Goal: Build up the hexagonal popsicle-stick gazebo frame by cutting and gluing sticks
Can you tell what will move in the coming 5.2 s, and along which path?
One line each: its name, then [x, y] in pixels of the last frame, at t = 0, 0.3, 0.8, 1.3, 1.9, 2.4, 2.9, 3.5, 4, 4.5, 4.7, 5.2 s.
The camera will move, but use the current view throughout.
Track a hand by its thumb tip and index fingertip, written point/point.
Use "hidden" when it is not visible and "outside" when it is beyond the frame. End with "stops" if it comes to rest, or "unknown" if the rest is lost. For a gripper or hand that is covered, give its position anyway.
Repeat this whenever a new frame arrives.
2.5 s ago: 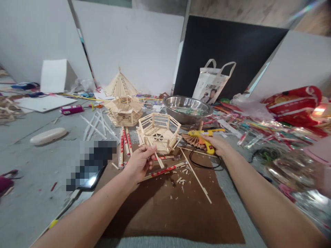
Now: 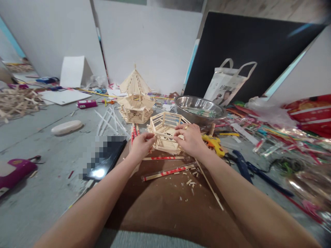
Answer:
short wooden stick: [164, 136] [165, 137] [165, 135] [171, 136] [175, 137] stops
left hand: [159, 137]/[156, 138] [158, 136]/[156, 138] [158, 134]/[158, 130] [170, 135]/[168, 136] [170, 134]/[169, 136] [169, 134]/[168, 136] [169, 134]/[168, 136] [169, 135]/[169, 135] [169, 138]/[175, 136] stops
right hand: [175, 136]/[174, 139] [174, 137]/[174, 139] [175, 136]/[175, 139] [176, 135]/[175, 137] [183, 139]/[182, 139] stops

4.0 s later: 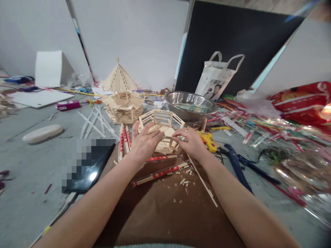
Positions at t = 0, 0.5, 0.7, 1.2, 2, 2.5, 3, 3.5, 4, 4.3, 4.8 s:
short wooden stick: [167, 137] [167, 137] [167, 137] [167, 137] [166, 137] [160, 135] stops
left hand: [160, 138]/[166, 135] [160, 137]/[166, 135] [159, 137]/[165, 136] [159, 137]/[164, 135] [161, 139]/[166, 134] [140, 128]/[143, 123] [145, 135]/[147, 130] [145, 135]/[148, 131] [145, 135]/[147, 131] [145, 135]/[147, 131] [144, 136]/[147, 127]

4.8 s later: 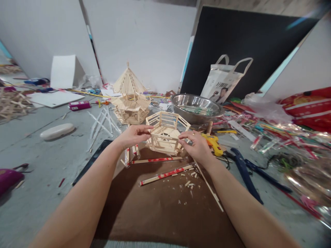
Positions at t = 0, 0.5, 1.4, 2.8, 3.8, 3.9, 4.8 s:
left hand: [150, 137]/[154, 128] [151, 137]/[154, 128] [143, 124]/[143, 133] [151, 155]/[152, 147] [144, 148]/[144, 147] [141, 147]/[142, 148] [147, 153]/[149, 149]
right hand: [180, 140]/[179, 141] [179, 141]/[178, 138] [180, 138]/[178, 138] [186, 144]/[183, 135] [191, 153]/[187, 148] [193, 152]/[189, 149] [186, 162]/[185, 161]

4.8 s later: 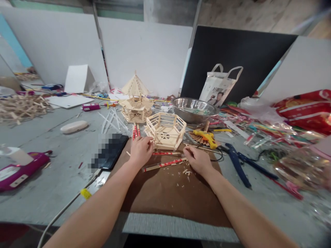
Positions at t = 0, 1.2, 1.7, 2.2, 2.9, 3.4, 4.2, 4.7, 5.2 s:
left hand: [151, 143]/[153, 141] [157, 149]/[156, 151] [157, 150]/[157, 153] [156, 149]/[156, 152] [153, 145]/[153, 147] [154, 143]/[151, 150] unknown
right hand: [185, 151]/[184, 152] [179, 161]/[178, 162] [179, 160]/[179, 161] [181, 159]/[180, 160] [182, 156]/[179, 154] [181, 155]/[182, 159] [186, 153]/[183, 150] [185, 154]/[182, 153] [185, 154]/[182, 154]

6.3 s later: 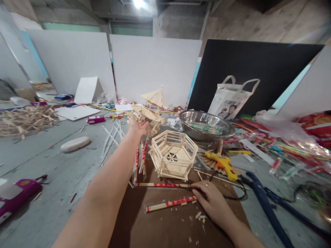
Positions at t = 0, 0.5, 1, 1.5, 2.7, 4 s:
stick gazebo with pointed roof: [150, 112] [141, 108] [143, 113] [142, 116] [143, 123] [143, 123]
chopsticks in red wrapper: [172, 203] [172, 203] [172, 203] [172, 203] [183, 206] [181, 193]
left hand: [130, 113]/[138, 116] [127, 113]/[136, 114] [126, 120]/[135, 121] [125, 128]/[135, 129] [178, 211]/[172, 203] [172, 191]/[169, 191]

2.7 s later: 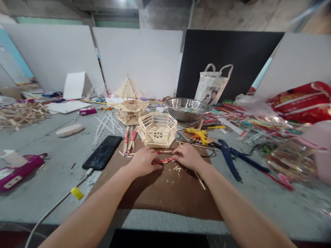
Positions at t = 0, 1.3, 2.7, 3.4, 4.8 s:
chopsticks in red wrapper: [165, 161] [162, 151] [152, 159] stops
long bare wooden stick: [197, 175] [197, 175] [171, 134] [155, 129] [154, 130]
left hand: [161, 165]/[157, 162] [156, 153]/[155, 155] [143, 138]/[142, 135] [147, 134]/[150, 128] [147, 132]/[149, 127]
right hand: [173, 156]/[173, 155] [175, 150]/[174, 148] [176, 135]/[175, 135] [163, 130]/[164, 131] [161, 131]/[163, 132]

